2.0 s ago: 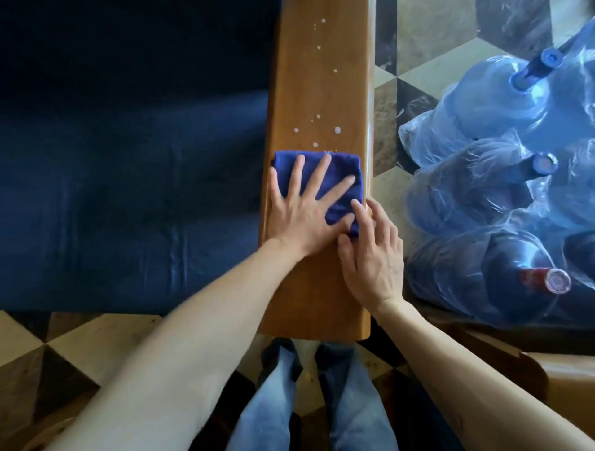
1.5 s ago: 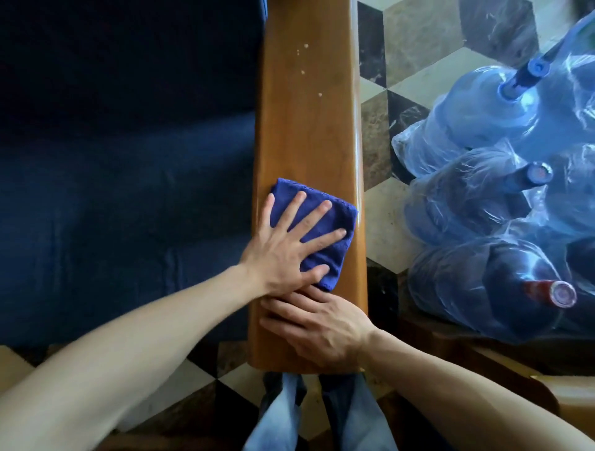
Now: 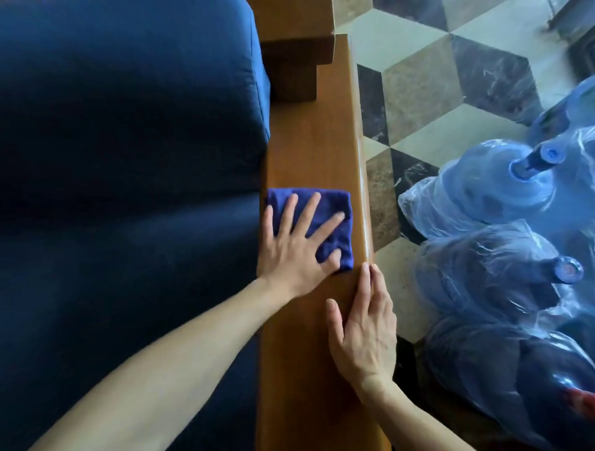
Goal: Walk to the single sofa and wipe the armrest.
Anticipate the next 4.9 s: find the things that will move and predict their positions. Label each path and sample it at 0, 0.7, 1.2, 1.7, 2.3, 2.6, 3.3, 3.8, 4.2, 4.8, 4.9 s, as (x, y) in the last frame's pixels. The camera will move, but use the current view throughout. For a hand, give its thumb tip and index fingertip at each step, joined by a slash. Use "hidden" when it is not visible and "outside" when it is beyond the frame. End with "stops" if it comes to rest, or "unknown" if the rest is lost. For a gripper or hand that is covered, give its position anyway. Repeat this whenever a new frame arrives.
blue cloth: (310, 228) (370, 220) outside outside (267, 418) (276, 252) (302, 333) outside outside outside hidden
left hand: (341, 242)/(338, 207) (388, 250)/(369, 245) outside outside (262, 406)/(251, 373) (280, 231)/(253, 218) (334, 367)/(323, 319) outside outside/(295, 450) outside unknown
right hand: (333, 299)/(370, 266) (397, 288)/(412, 272) (376, 371)/(380, 341) (334, 377)/(340, 334) (313, 339)/(315, 294) (308, 332)/(313, 287) (331, 327)/(342, 288) outside/(343, 440) outside unknown

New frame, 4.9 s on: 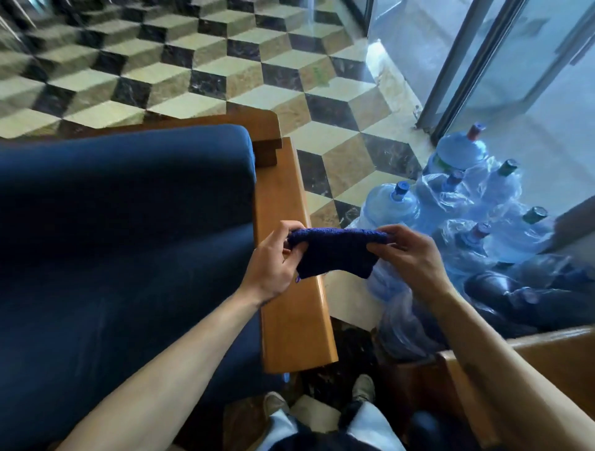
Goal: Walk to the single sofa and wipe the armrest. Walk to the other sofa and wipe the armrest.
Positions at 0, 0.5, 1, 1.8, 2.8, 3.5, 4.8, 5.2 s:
blue cloth: (337, 251) (473, 193) (531, 158) (433, 79) (382, 12) outside outside outside
left hand: (304, 245)/(306, 233) (432, 175)/(433, 157) (492, 134)/(492, 117) (406, 62)/(407, 51) outside outside outside outside
right hand: (370, 249)/(372, 236) (516, 189)/(526, 173) (573, 149)/(590, 132) (465, 73)/(470, 60) (404, 1)/outside outside outside outside

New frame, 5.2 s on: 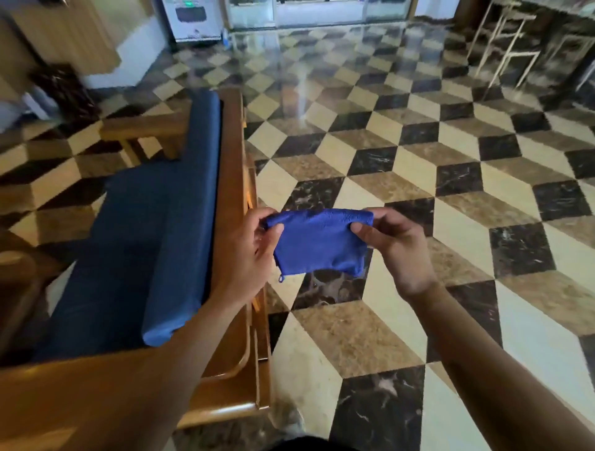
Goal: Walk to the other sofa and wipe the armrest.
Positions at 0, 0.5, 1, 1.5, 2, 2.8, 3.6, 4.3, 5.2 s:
blue cloth: (319, 241) (274, 215) (307, 193) (310, 165) (269, 112) (286, 57) (263, 31) (257, 19) (207, 20)
left hand: (280, 222)/(279, 213) (231, 203)/(230, 194) (268, 183)/(268, 174) (275, 151)/(277, 144) (244, 103)/(244, 99) (268, 46)/(268, 42) (247, 22)/(247, 21) (242, 14)/(241, 12) (196, 21)/(196, 15)
right hand: (356, 227)/(355, 220) (307, 195)/(305, 188) (338, 175)/(335, 169) (334, 148)/(331, 140) (292, 105)/(289, 98) (302, 54)/(300, 47) (276, 27)/(274, 22) (266, 12)/(264, 6) (207, 13)/(206, 11)

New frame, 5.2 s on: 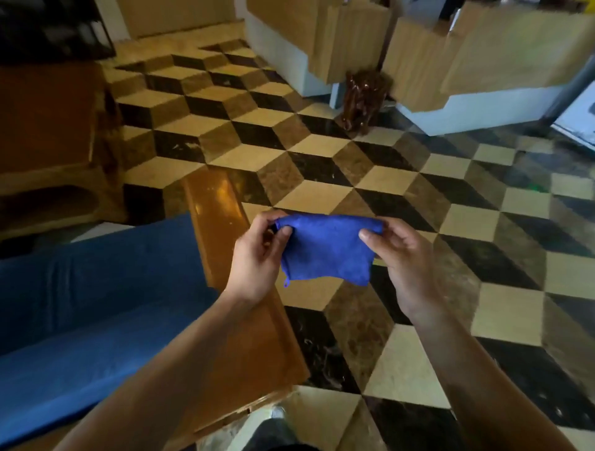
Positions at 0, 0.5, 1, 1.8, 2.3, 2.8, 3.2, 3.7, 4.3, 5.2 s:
blue cloth: (327, 247) (233, 223) (254, 229) (254, 297) (253, 298) (249, 285) (237, 282) (216, 243) (217, 233) (213, 224)
left hand: (287, 226)/(292, 218) (193, 223)/(192, 211) (224, 231)/(226, 224) (227, 294)/(225, 286) (275, 305)/(279, 284) (269, 295)/(276, 279) (256, 270)/(230, 268) (238, 250)/(231, 231) (238, 233)/(228, 220) (232, 218)/(219, 208)
right hand: (363, 231)/(365, 223) (260, 202)/(257, 194) (270, 217)/(267, 211) (264, 280)/(265, 272) (265, 253)/(265, 250) (254, 247)/(252, 238) (245, 248)/(246, 237) (249, 306)/(233, 301) (242, 301)/(224, 294) (237, 223)/(244, 215)

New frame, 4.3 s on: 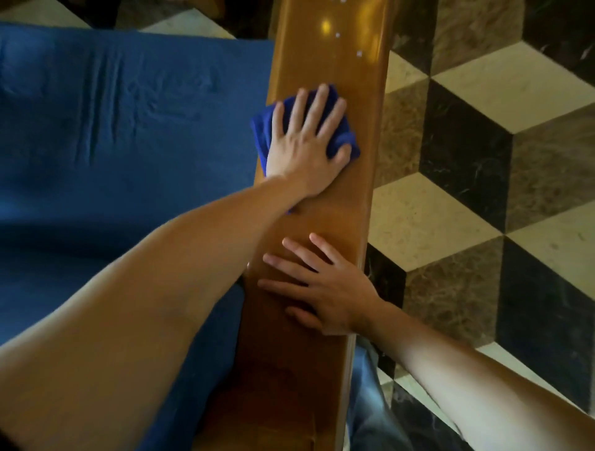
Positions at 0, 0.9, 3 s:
blue cloth: (305, 133) (308, 106) (275, 145)
left hand: (346, 155)/(340, 111) (353, 109)/(336, 68) (268, 126)/(267, 151)
right hand: (287, 307)/(263, 275) (357, 127)/(382, 109) (322, 148)/(323, 114)

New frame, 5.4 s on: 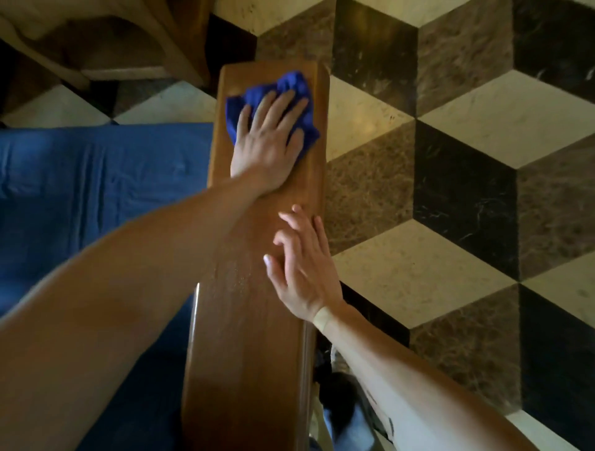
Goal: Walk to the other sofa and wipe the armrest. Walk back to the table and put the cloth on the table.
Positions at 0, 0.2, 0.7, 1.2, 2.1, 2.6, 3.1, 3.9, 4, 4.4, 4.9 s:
blue cloth: (272, 116) (248, 265) (265, 386) (252, 441) hidden hidden hidden hidden hidden hidden hidden
left hand: (294, 152)/(293, 120) (292, 300)/(278, 258) (267, 367)/(277, 319) (199, 397)/(208, 388) unknown
right hand: (274, 251)/(280, 236) (298, 274)/(304, 257) (297, 364)/(310, 352) (289, 444)/(295, 434) unknown

